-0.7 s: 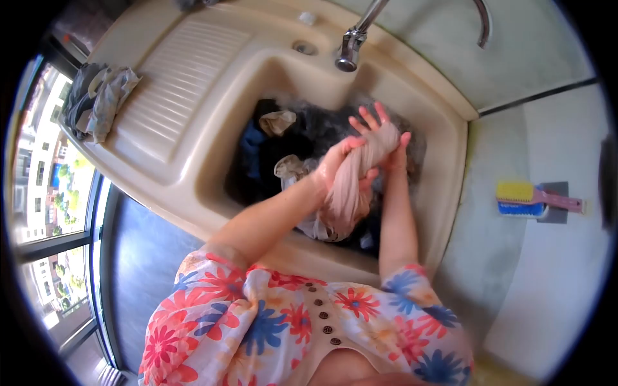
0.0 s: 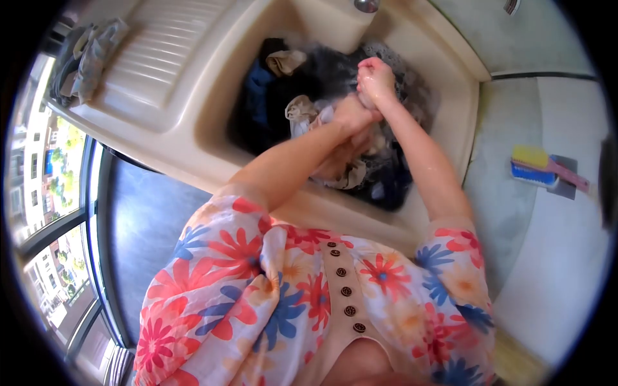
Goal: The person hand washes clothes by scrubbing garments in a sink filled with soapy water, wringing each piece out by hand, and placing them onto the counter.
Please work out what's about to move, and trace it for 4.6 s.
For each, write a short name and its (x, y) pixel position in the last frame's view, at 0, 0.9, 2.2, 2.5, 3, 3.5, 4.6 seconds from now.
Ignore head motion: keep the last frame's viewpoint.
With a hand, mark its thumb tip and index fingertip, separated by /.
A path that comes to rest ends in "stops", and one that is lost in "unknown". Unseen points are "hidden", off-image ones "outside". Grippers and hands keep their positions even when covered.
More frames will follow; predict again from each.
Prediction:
pale pink garment: (353, 133) (374, 135) (405, 115) (398, 103) (380, 71) (349, 97) (362, 141)
left hand: (384, 117)/(364, 108) (412, 107)/(403, 120) (406, 140)/(408, 125) (395, 130)/(383, 110) (379, 86)/(379, 92) (379, 67)/(403, 87) (413, 108)/(418, 121)
right hand: (363, 67)/(360, 68) (406, 60)/(395, 53) (423, 81)/(420, 77) (399, 77)/(407, 74) (378, 115)/(380, 77) (417, 117)/(377, 111) (448, 97)/(411, 68)

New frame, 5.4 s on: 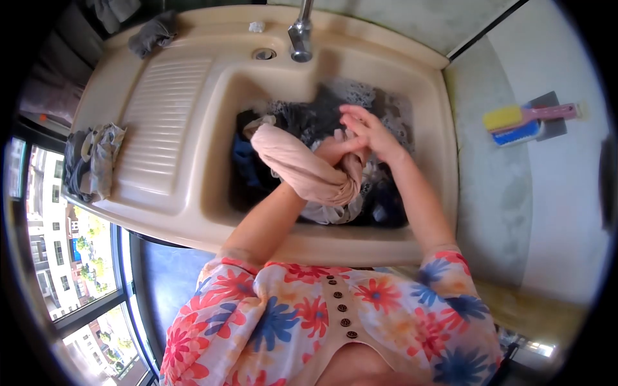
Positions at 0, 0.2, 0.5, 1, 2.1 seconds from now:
pale pink garment: (321, 179) (334, 193) (326, 189) (310, 181) (359, 136)
left hand: (363, 145)/(363, 146) (373, 151)/(380, 149) (371, 162)/(367, 160) (360, 164)/(356, 135) (309, 105)/(312, 103)
right hand: (350, 118)/(346, 114) (382, 117)/(365, 111) (342, 114)/(339, 112) (336, 107)/(338, 103) (401, 122)/(412, 113)

